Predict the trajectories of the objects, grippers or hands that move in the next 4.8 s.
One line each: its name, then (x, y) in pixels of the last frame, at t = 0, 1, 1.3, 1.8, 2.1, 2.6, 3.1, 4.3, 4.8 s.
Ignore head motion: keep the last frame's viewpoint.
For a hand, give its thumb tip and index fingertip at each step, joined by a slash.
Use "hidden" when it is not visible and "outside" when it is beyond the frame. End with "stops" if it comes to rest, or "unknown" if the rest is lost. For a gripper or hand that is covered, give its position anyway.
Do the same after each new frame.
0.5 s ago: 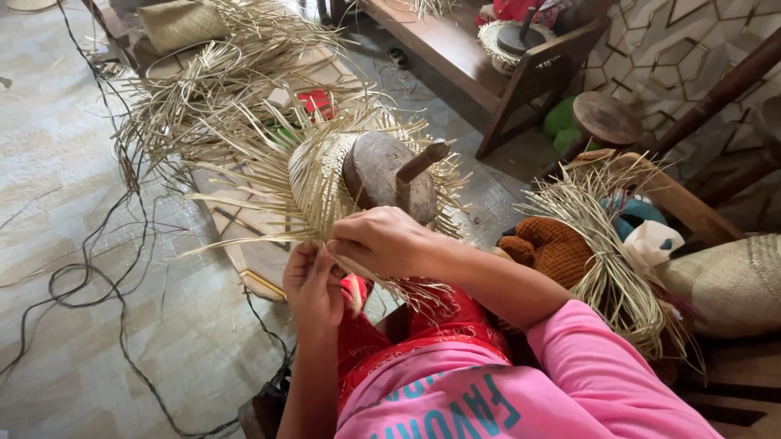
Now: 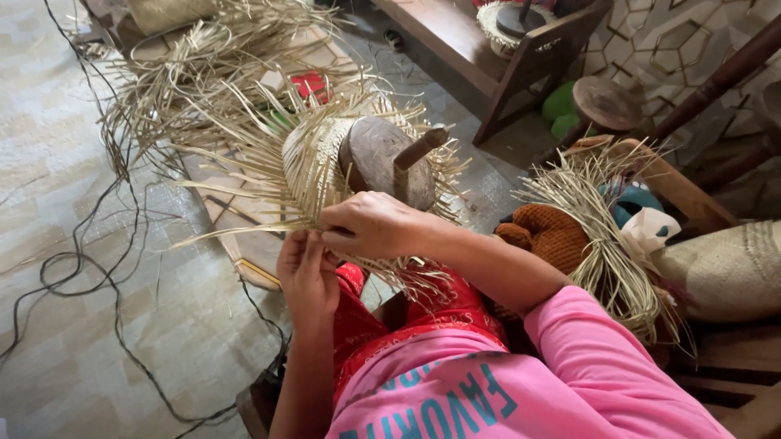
left hand: (316, 235)/(312, 236) (312, 230)/(311, 236) (309, 229)/(312, 228) (316, 228)/(313, 229) (308, 223)/(307, 227) (310, 220)/(307, 225) (304, 217)/(306, 224) (302, 213)/(296, 216) (294, 217)/(297, 221)
right hand: (320, 239)/(336, 236) (348, 252)/(358, 250) (335, 224)/(348, 234) (313, 234)/(333, 230) (322, 237)/(338, 229) (340, 239)/(356, 233) (356, 227)/(369, 226) (347, 239)/(361, 235) (334, 202)/(348, 221)

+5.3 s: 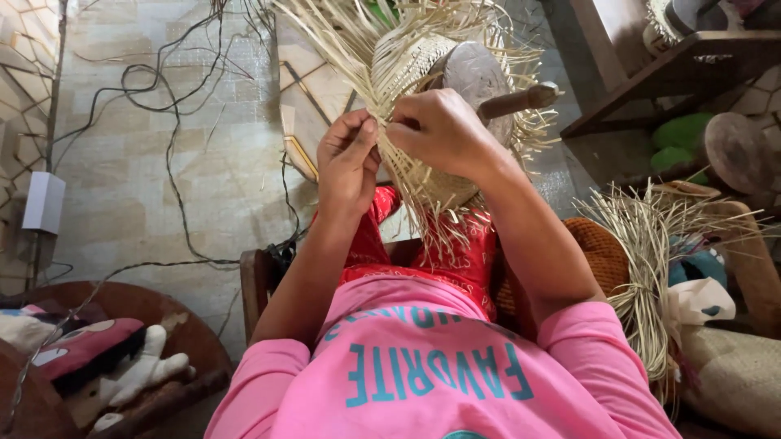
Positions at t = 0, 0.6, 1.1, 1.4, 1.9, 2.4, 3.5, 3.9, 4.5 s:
left hand: (372, 121)/(369, 122) (372, 120)/(366, 120) (366, 115)/(362, 117) (371, 119)/(373, 118) (367, 115)/(367, 117) (363, 114)/(363, 116) (368, 110)/(366, 110) (367, 105)/(370, 113) (363, 98)/(367, 108)
right hand: (390, 139)/(406, 146) (399, 152)/(417, 154) (395, 151)/(407, 153) (387, 104)/(396, 135) (391, 146)/(406, 150) (399, 151)/(418, 153) (397, 141)/(407, 153) (394, 107)/(399, 142) (393, 147)/(411, 149)

